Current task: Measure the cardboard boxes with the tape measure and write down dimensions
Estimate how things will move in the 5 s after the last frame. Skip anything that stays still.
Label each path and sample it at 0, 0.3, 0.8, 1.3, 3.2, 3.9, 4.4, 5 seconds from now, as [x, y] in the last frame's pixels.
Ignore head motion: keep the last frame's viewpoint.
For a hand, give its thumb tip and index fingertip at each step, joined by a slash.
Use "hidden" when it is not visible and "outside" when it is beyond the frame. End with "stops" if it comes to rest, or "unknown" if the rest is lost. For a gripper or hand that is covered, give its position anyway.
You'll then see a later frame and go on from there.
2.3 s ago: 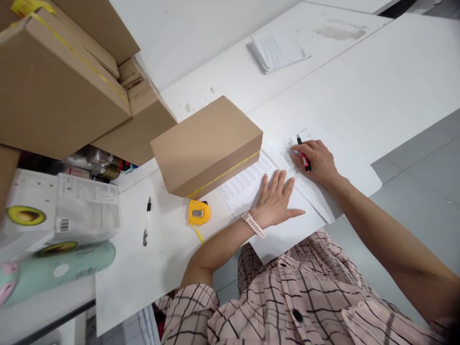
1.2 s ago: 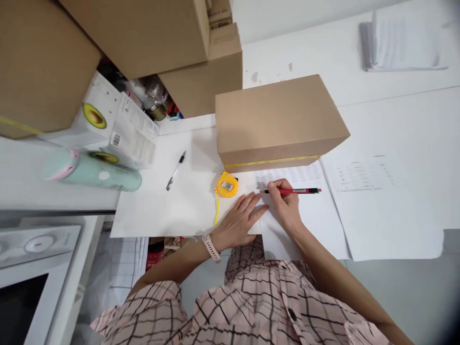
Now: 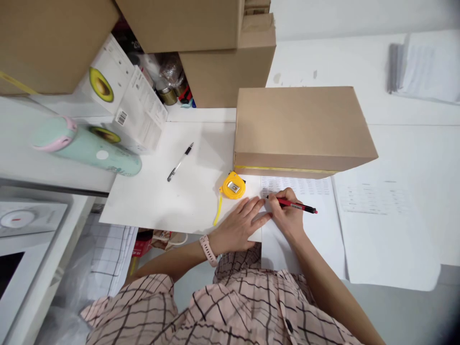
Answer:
red and black pen: [293, 204] [294, 205] [294, 204] [296, 204] [310, 211] [337, 217] stops
yellow tape measure: [234, 186] [234, 186] [234, 186] [234, 186] [234, 186] [234, 186] [234, 187] [290, 221]
right hand: [270, 194]/[276, 202] [271, 194]/[277, 202] [272, 194]/[278, 202] [273, 194]/[280, 202] [294, 195]/[296, 195] [333, 210]/[327, 189] [330, 205]/[324, 192] [348, 212]/[304, 206]

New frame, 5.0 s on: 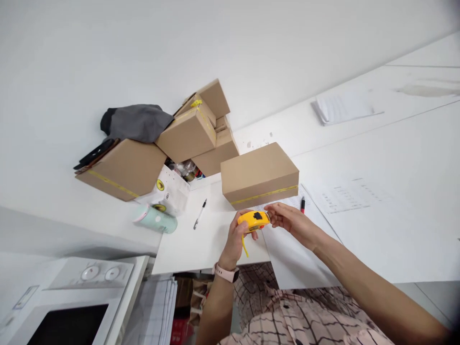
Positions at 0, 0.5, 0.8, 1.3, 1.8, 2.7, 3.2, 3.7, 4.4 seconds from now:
yellow tape measure: [254, 220] [211, 181] [200, 181] [208, 179] [208, 178] [261, 191] [266, 195] [258, 201] [212, 197]
left hand: [248, 220]/[253, 214] [206, 178]/[213, 179] [197, 176]/[202, 178] [205, 174]/[211, 175] [204, 174]/[209, 173] [256, 183]/[264, 186] [261, 188]/[268, 191] [258, 197]/[263, 194] [214, 196]/[214, 190]
right hand: [270, 204]/[264, 211] [293, 143]/[296, 140] [286, 151]/[291, 150] [280, 155]/[282, 159] [282, 155]/[286, 161] [257, 146]/[253, 149] [250, 153]/[248, 153] [256, 144]/[254, 140] [280, 150]/[281, 145]

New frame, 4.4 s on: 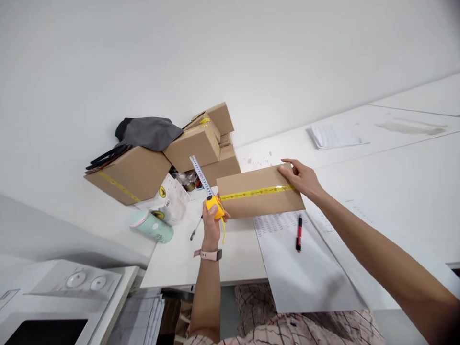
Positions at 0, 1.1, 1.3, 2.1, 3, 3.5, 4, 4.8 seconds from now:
yellow tape measure: [214, 206] [272, 231] [275, 230] [276, 231] [270, 228] [264, 261] [268, 265] [275, 270]
left hand: [218, 205]/[217, 200] [279, 233]/[274, 222] [287, 236]/[275, 221] [288, 237]/[273, 219] [277, 233]/[267, 215] [275, 273]/[257, 246] unknown
right hand: [280, 167]/[281, 164] [271, 165]/[256, 162] [271, 165]/[257, 163] [270, 166]/[257, 163] [270, 169]/[259, 163] [268, 187]/[268, 174] [276, 196]/[268, 192] [281, 232]/[282, 230]

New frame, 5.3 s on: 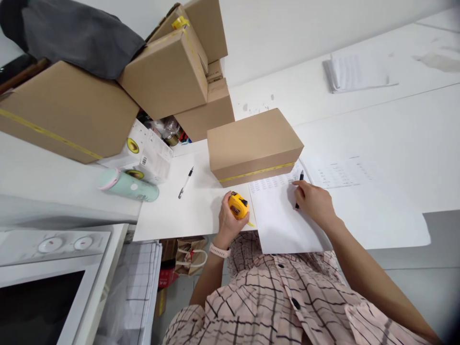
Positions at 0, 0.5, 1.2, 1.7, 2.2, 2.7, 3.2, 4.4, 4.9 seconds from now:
red and black pen: [300, 189] [298, 197] [317, 199] [275, 186] [272, 188] [272, 190] [273, 189] stops
yellow tape measure: [238, 205] [226, 162] [229, 143] stops
left hand: [247, 213]/[230, 192] [239, 172]/[215, 144] [249, 184]/[250, 177] [263, 222]/[260, 198] stops
right hand: [299, 190]/[293, 185] [292, 198]/[295, 193] [305, 190]/[300, 188] [258, 185]/[264, 190] [258, 187]/[265, 192] stops

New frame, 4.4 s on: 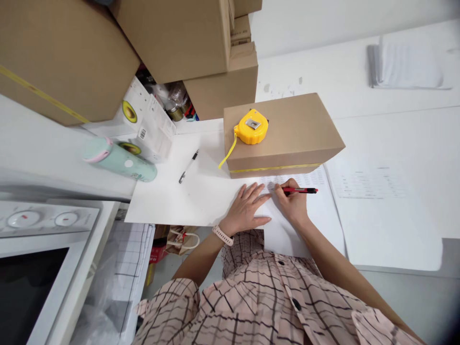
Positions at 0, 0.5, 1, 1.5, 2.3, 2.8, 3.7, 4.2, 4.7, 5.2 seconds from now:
red and black pen: [295, 190] [295, 190] [298, 190] [324, 206] [302, 192] stops
yellow tape measure: [252, 127] [252, 127] [252, 127] [252, 127] [252, 127] [255, 128] [303, 184] [212, 161] [206, 155] [204, 140]
oblong cardboard box with yellow tape: [282, 135] [282, 135] [282, 135] [282, 135] [282, 135] [282, 135] [282, 135] [282, 135] [275, 154] [275, 152]
right hand: [275, 185]/[282, 193] [275, 184]/[282, 192] [276, 184]/[283, 193] [317, 198]/[310, 185] [333, 190]/[322, 173] [331, 188]/[320, 177] [369, 165]/[341, 151] [336, 97]/[342, 96] [314, 122]/[312, 119] [318, 124]/[316, 129]

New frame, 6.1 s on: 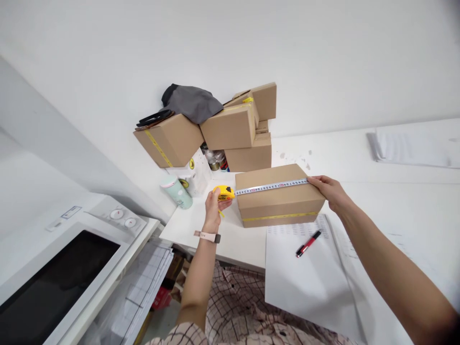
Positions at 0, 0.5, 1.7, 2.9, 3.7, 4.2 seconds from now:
yellow tape measure: [225, 194] [227, 193] [288, 213] [242, 239] [252, 210] [291, 237]
oblong cardboard box with yellow tape: [279, 196] [279, 196] [280, 198] [280, 198] [283, 186] [279, 184]
left hand: [219, 187]/[221, 190] [222, 186]/[223, 190] [294, 202]/[295, 207] [252, 242]/[239, 227] [262, 216]/[250, 200] [302, 239]/[291, 224]
right hand: [306, 178]/[310, 183] [304, 178]/[312, 185] [276, 162]/[271, 165] [334, 172]/[320, 177] [298, 159]/[290, 163] [299, 163]/[281, 157]

